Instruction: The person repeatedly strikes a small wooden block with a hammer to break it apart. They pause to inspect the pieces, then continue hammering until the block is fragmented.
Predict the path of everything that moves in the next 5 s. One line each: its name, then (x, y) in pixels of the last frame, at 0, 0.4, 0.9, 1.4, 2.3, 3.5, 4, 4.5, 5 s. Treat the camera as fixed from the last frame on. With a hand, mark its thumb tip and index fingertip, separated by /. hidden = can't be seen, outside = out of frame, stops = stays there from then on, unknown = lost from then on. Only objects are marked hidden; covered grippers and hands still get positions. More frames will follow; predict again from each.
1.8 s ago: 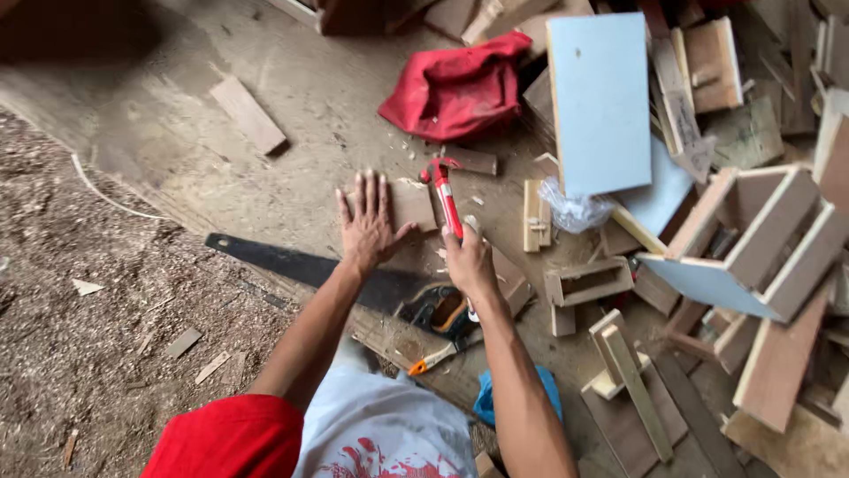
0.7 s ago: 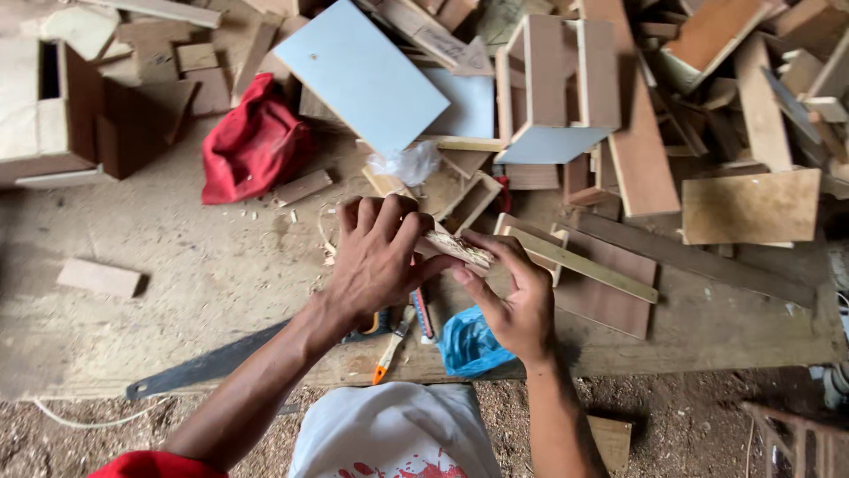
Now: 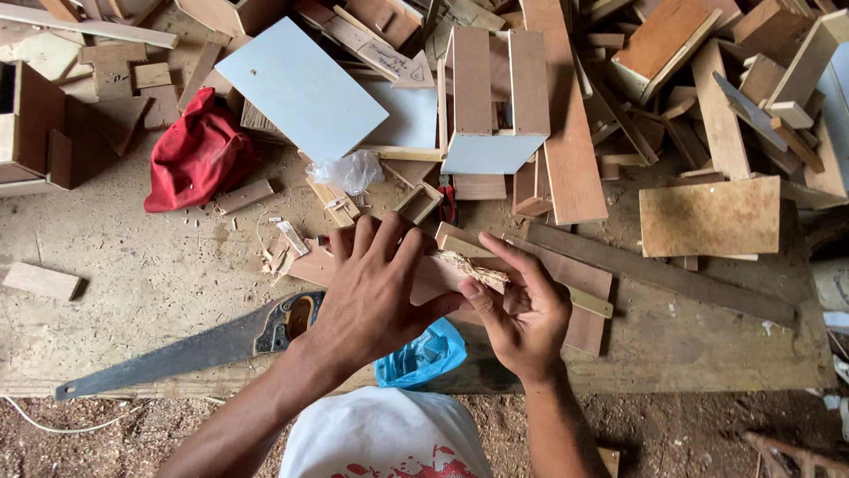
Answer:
plywood board with a chipped corner: (448, 279) (447, 288) (440, 289) (458, 307) (444, 312) (420, 347) (422, 347) (432, 278) (425, 274)
left hand: (461, 303)/(427, 238) (455, 315)/(426, 246) (450, 306)/(412, 254) (462, 326)/(434, 259) (442, 324)/(432, 260) (417, 369)/(424, 315) (420, 369)/(433, 313) (450, 356)/(444, 226) (448, 337)/(436, 236)
right hand: (472, 285)/(482, 252) (474, 294)/(481, 279) (463, 286)/(467, 265) (528, 307)/(451, 239) (473, 295)/(423, 268) (444, 369)/(380, 324) (437, 370)/(385, 305) (466, 335)/(431, 258) (432, 358)/(426, 248)

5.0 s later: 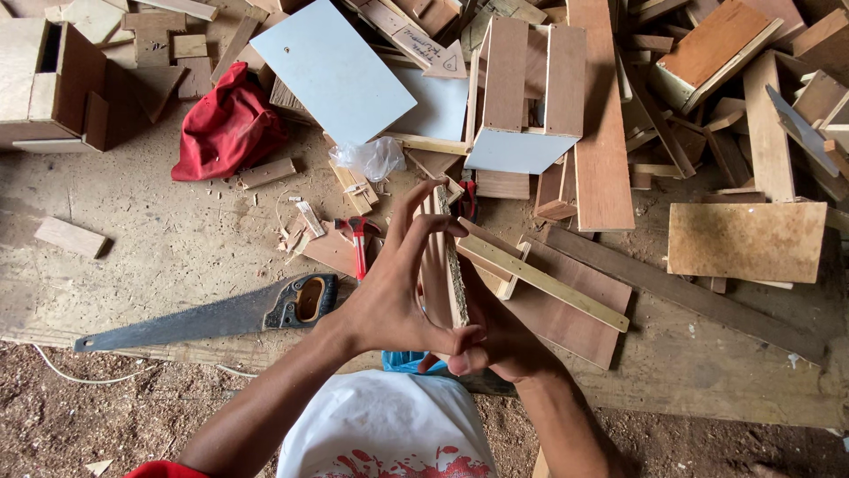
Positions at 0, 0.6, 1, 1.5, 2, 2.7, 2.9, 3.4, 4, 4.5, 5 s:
plywood board with a chipped corner: (444, 266) (477, 239) (495, 276) (526, 268) (530, 275) (527, 266) (527, 266) (543, 258) (544, 263) (533, 263) (539, 279)
left hand: (471, 335)/(456, 222) (468, 302)/(446, 206) (448, 288)/(451, 280) (449, 290)/(445, 272) (438, 261)/(438, 268) (460, 281)/(452, 281) (448, 270)/(449, 278) (464, 293)/(464, 278) (451, 280)/(456, 293) (470, 299)/(470, 290) (458, 321)/(463, 309)
right hand: (454, 364)/(445, 232) (426, 319)/(502, 216) (498, 298)/(504, 273) (523, 299)/(532, 290) (532, 303)/(539, 287) (530, 296)/(534, 284) (537, 295)/(543, 293) (552, 286)/(552, 262) (562, 287)/(557, 269) (547, 285)/(539, 266) (546, 299)/(550, 300)

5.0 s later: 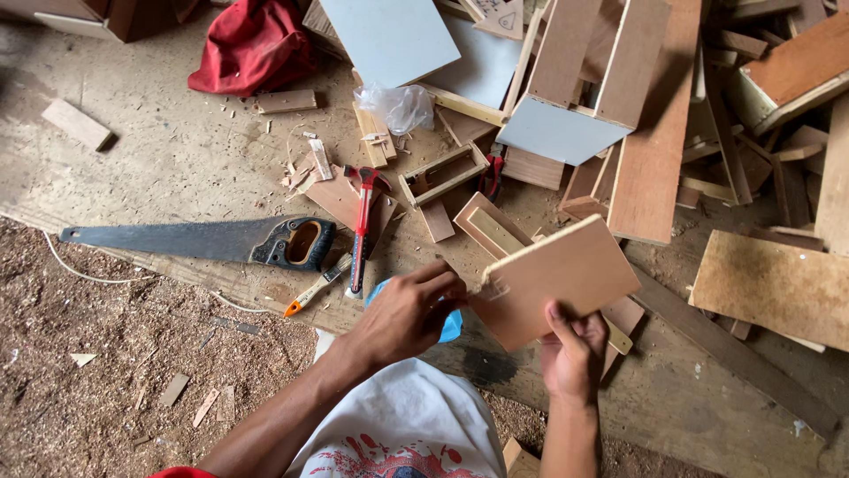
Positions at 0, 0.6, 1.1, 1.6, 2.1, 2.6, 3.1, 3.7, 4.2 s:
plywood board with a chipped corner: (553, 281) (557, 281) (517, 274) (519, 289) (527, 290) (525, 312) (508, 321) (514, 320) (482, 349)
left hand: (453, 310)/(462, 299) (411, 302)/(408, 315) (440, 289)/(437, 284) (438, 287)/(440, 293) (448, 285)/(445, 280) (432, 273)/(436, 285) (453, 360)/(483, 273) (461, 364)/(508, 284) (453, 409)/(485, 356)
right hand: (556, 305)/(560, 308) (561, 300)/(564, 291) (515, 297)/(524, 280) (523, 310)/(528, 316) (517, 318)/(527, 302) (514, 338)/(519, 337) (527, 337)/(520, 306) (533, 346)/(513, 309) (509, 350)/(480, 319)

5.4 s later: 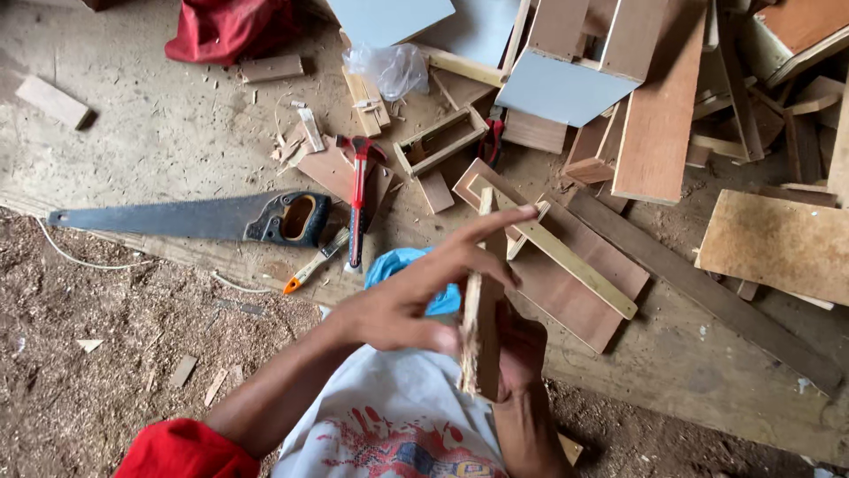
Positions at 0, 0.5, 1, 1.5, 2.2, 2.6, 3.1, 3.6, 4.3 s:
plywood board with a chipped corner: (483, 299) (456, 276) (434, 254) stops
paintbrush with orange-tipped handle: (314, 262) (314, 262) (314, 262) (319, 278) (325, 260) (420, 268) (431, 254) (403, 240) (411, 256)
left hand: (451, 342)/(484, 290) (361, 259)/(360, 251) (355, 267)/(330, 246) (358, 288)/(326, 266) (336, 262)/(337, 258) (417, 262)/(416, 260) (407, 307)/(421, 279) (409, 310)/(426, 283) (409, 313)/(427, 290)
right hand: (505, 303)/(476, 287) (464, 281)/(467, 286) (462, 289)/(463, 275) (446, 349)/(445, 341) (455, 328)/(452, 321) (423, 290)/(417, 286) (442, 268)/(447, 258) (426, 244)/(426, 236) (435, 246)/(435, 255)

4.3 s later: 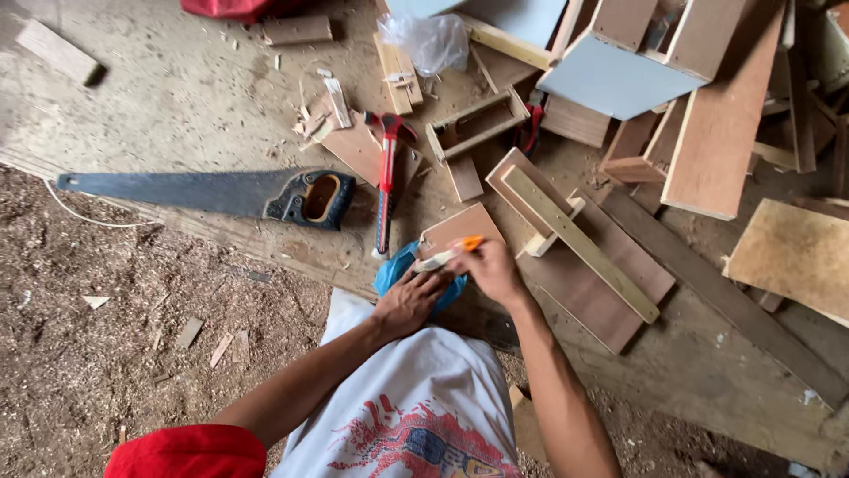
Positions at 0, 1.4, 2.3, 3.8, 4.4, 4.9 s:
paintbrush with orange-tipped handle: (447, 256) (484, 221) stops
plywood piece with a notched corner: (358, 149) (341, 122) (381, 188) (388, 222) (267, 199) (290, 194)
pale splintered wood strip: (337, 102) (322, 97) (512, 174) (456, 174) stops
left hand: (428, 304)/(446, 280) (321, 119)/(306, 105) (354, 179)/(344, 150) (359, 210)/(367, 193) (247, 186)/(259, 184) (279, 178)/(285, 171)
right hand: (463, 240)/(461, 247) (429, 250)/(431, 242) (502, 175)/(535, 155) (402, 238)/(395, 228) (470, 244)/(484, 227) (380, 216)/(396, 212)

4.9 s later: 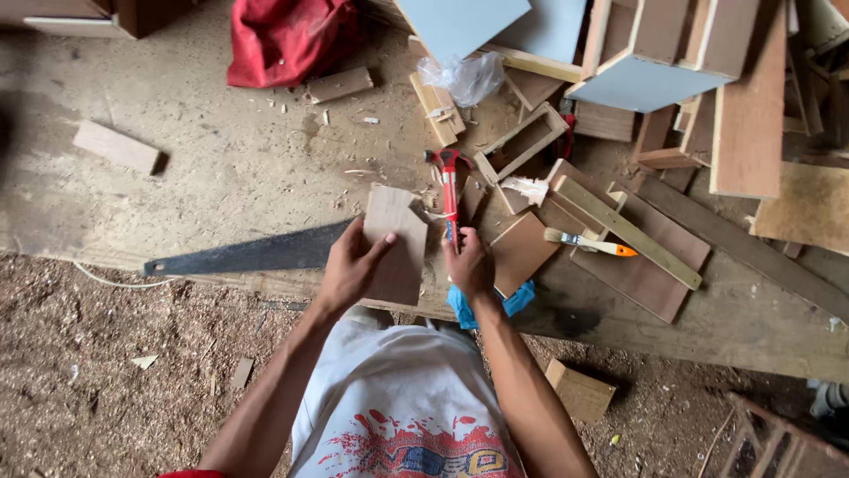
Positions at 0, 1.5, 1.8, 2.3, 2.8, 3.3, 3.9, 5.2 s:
red claw hammer: (451, 206) (330, 175) (344, 182) (351, 170) (339, 188) (323, 184) (306, 178) (293, 186)
plywood piece with a notched corner: (394, 246) (339, 178) (345, 175) (341, 170) (338, 167) (341, 164) (323, 152) (319, 167)
left hand: (391, 235)/(384, 224) (330, 186)/(319, 170) (329, 181)/(323, 178) (327, 182)/(323, 175) (321, 180)/(319, 168) (325, 184)/(309, 155) (322, 180)/(302, 165) (314, 182)/(293, 165)
right hand: (447, 241)/(460, 236) (381, 200)/(394, 212) (389, 203)/(402, 206) (394, 199)/(395, 212) (382, 218)/(388, 234) (367, 210)/(378, 219) (363, 210)/(379, 213) (356, 202)/(372, 207)

